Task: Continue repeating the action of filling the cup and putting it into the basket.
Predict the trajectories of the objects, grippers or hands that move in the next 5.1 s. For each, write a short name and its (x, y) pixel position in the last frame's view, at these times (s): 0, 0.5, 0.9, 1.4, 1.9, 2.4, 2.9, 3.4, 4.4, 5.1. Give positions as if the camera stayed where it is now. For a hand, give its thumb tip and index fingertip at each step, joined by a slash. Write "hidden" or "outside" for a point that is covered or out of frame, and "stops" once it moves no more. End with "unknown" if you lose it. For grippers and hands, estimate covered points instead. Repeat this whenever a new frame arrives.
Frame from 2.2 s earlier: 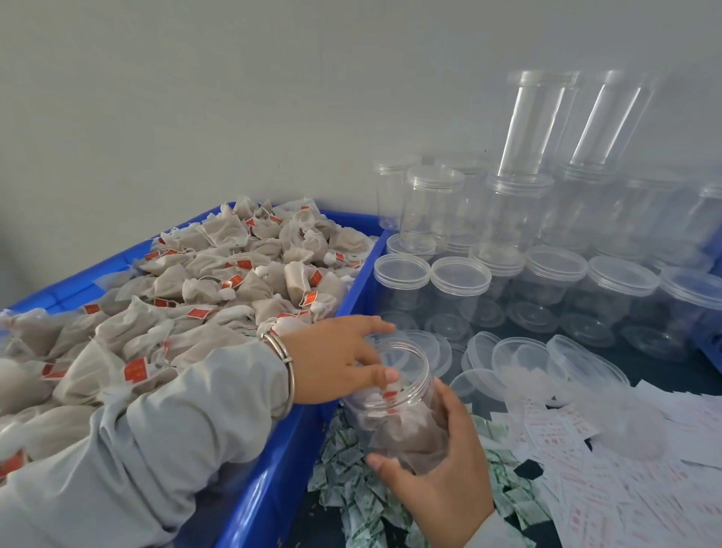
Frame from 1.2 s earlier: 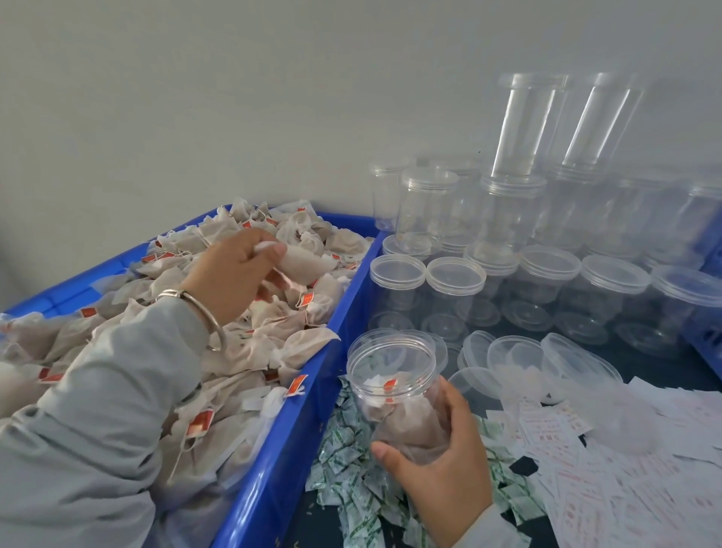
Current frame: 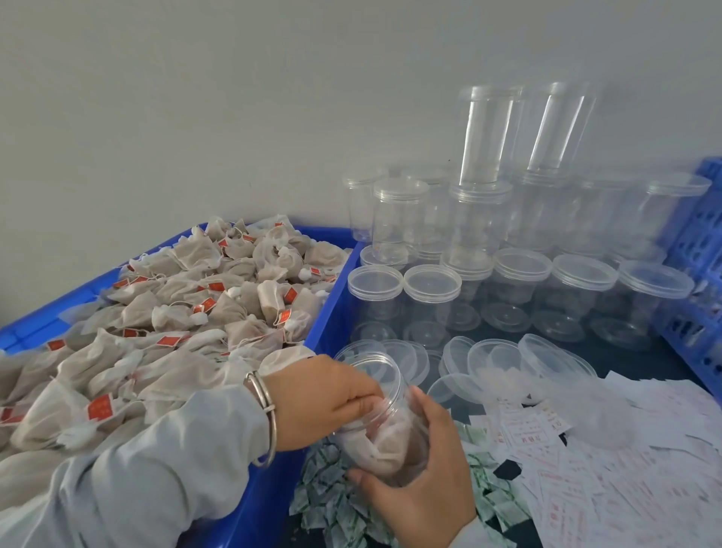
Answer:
clear plastic jar with tea bags: (380, 420) (415, 400) (411, 398) (392, 404) (363, 347) (367, 362) (371, 364) (373, 367) (378, 390) (390, 396)
tea bag with red tag: (378, 443) (409, 417) (408, 417) (390, 421) (363, 354) (366, 363) (369, 367) (370, 368) (375, 393) (385, 399)
small green and white sachet: hidden hidden hidden hidden hidden hidden hidden (404, 441) (390, 390) (403, 395)
left hand: (387, 400)/(377, 418) (415, 444)/(405, 311) (400, 435)/(416, 341) (385, 366)/(389, 328) (391, 376)/(359, 288) (395, 388)/(366, 294) (400, 394)/(374, 304) (411, 403)/(374, 306) (404, 440)/(394, 332) (408, 446)/(400, 343)
right hand: (340, 490)/(398, 389) (362, 465)/(430, 377) (365, 458)/(429, 375) (350, 470)/(409, 388) (421, 394)/(415, 382) (383, 443)/(381, 432) (378, 451)/(379, 433) (390, 431)/(391, 428) (487, 358)/(492, 376) (523, 456)/(518, 441)

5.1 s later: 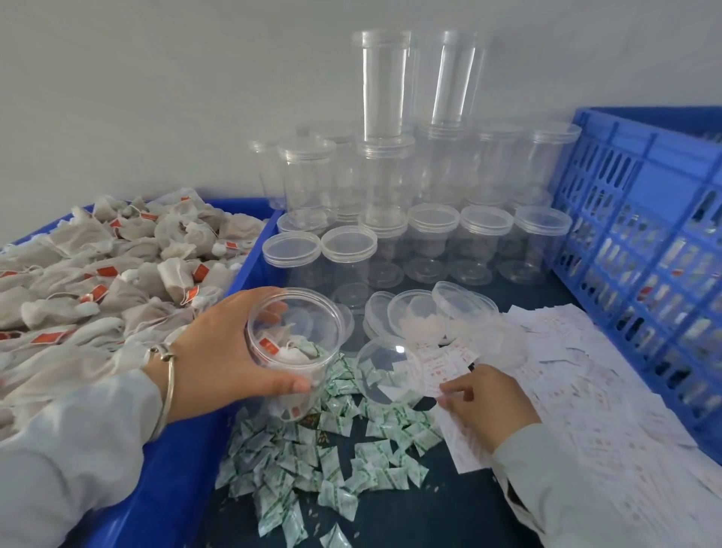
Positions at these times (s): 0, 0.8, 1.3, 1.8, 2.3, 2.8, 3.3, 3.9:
clear plastic jar with tea bags: (293, 353) (292, 356) (292, 351) (286, 345) (519, 305) outside outside outside
tea bag with red tag: (289, 356) (289, 363) (290, 355) (281, 353) (512, 299) outside outside hidden
white paper slip with red print: (448, 374) (436, 374) (386, 314) hidden hidden hidden hidden hidden
left hand: (312, 395)/(304, 301) (313, 393)/(306, 297) (319, 388)/(304, 287) (322, 355)/(304, 275) (634, 300)/(532, 191) (645, 278)/(652, 249) (605, 405)/(629, 394) (599, 391)/(628, 384)
right hand: (438, 390)/(435, 378) (436, 381)/(441, 374) (396, 309)/(398, 294) (280, 420)/(304, 269) (558, 314)/(532, 279) outside outside outside

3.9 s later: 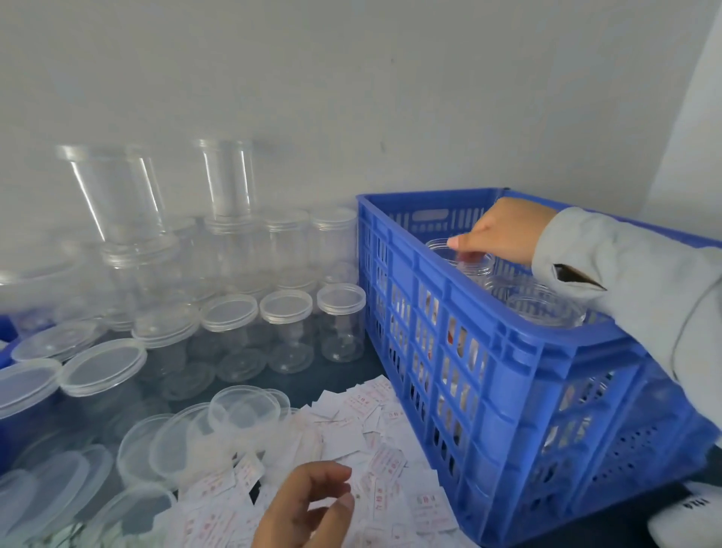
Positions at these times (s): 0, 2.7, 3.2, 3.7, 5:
clear plastic jar: (116, 197) (116, 197) (110, 184) outside outside
clear round plastic lid: (104, 151) (104, 151) (99, 137) outside (22, 495)

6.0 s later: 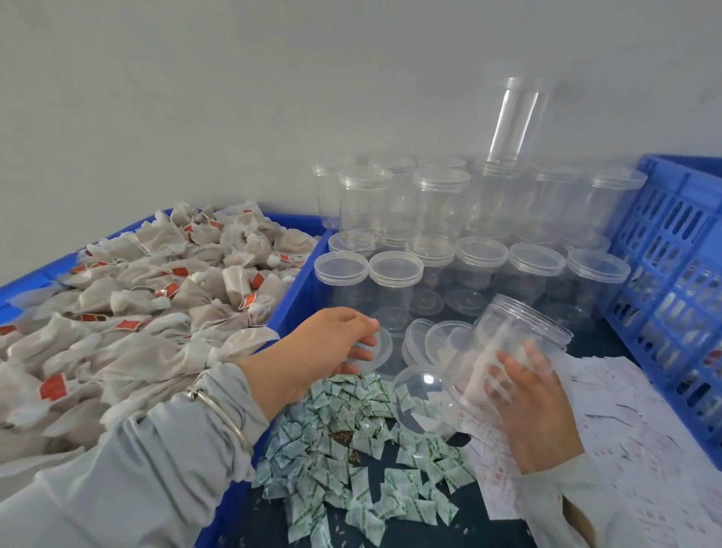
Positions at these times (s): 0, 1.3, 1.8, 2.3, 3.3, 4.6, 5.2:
clear plastic jar: (504, 362) (360, 410) stops
clear round plastic lid: (368, 348) (315, 348) stops
tea bag with red tag: hidden (313, 307) (337, 427) (335, 428) stops
tea bag with red tag: hidden hidden hidden hidden (283, 278) (352, 442) (351, 441)
left hand: (377, 320)/(382, 331) (296, 317)/(311, 314) (328, 363)/(350, 355) (213, 286)/(227, 273) (253, 249)/(263, 248) (236, 300)/(244, 293) (206, 310)/(199, 315)
right hand: (507, 364)/(513, 335) (316, 466)/(359, 359) (316, 466)/(355, 362) (316, 469)/(358, 365) (319, 469)/(357, 365) (314, 475)/(353, 366) (316, 472)/(354, 370)

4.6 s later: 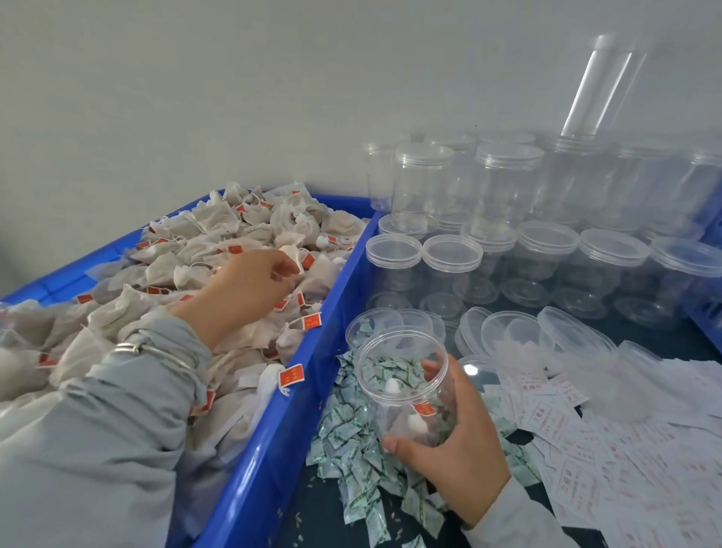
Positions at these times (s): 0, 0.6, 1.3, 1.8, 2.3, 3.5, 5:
tea bag with red tag: hidden hidden (323, 256) (416, 343) (425, 378) (424, 403) (425, 414)
left hand: (292, 279)/(300, 273) (262, 288)/(256, 293) (283, 213)/(292, 217) (373, 282)/(381, 289) (415, 348)/(430, 347) (278, 285)/(271, 296) (309, 263)/(315, 267)

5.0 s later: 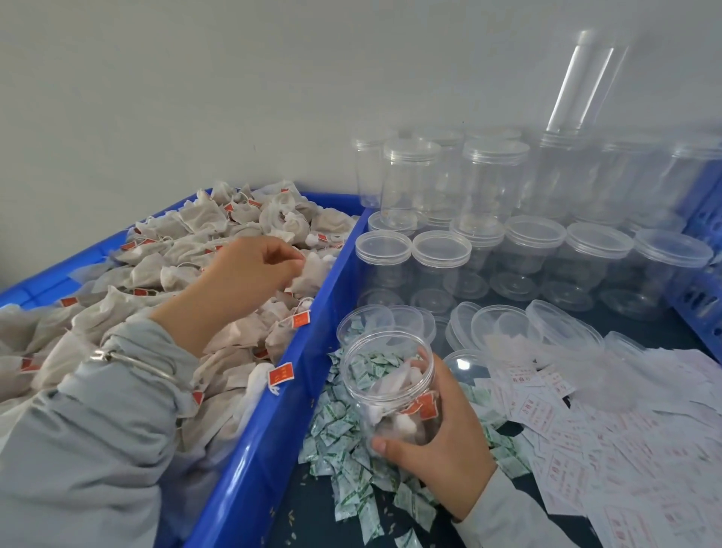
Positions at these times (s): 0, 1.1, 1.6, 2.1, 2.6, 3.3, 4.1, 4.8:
clear plastic jar: (396, 398) (397, 394) (396, 395) (396, 394) (398, 399) (408, 388) (379, 297) (395, 330)
tea bag with red tag: hidden (214, 314) (212, 322) (323, 268) (391, 359) (419, 404) (385, 308) (398, 337)
left hand: (298, 261)/(304, 265) (247, 217)/(253, 230) (210, 291)/(250, 273) (293, 254)/(329, 249) (403, 337)/(404, 332) (432, 432)/(398, 409) (400, 319)/(350, 237) (416, 362)/(390, 267)
right hand: (363, 459)/(403, 351) (367, 458)/(404, 355) (369, 458)/(403, 353) (367, 457)/(402, 349) (368, 450)/(402, 349) (369, 439)/(408, 344) (390, 431)/(420, 346) (399, 408)/(389, 401)

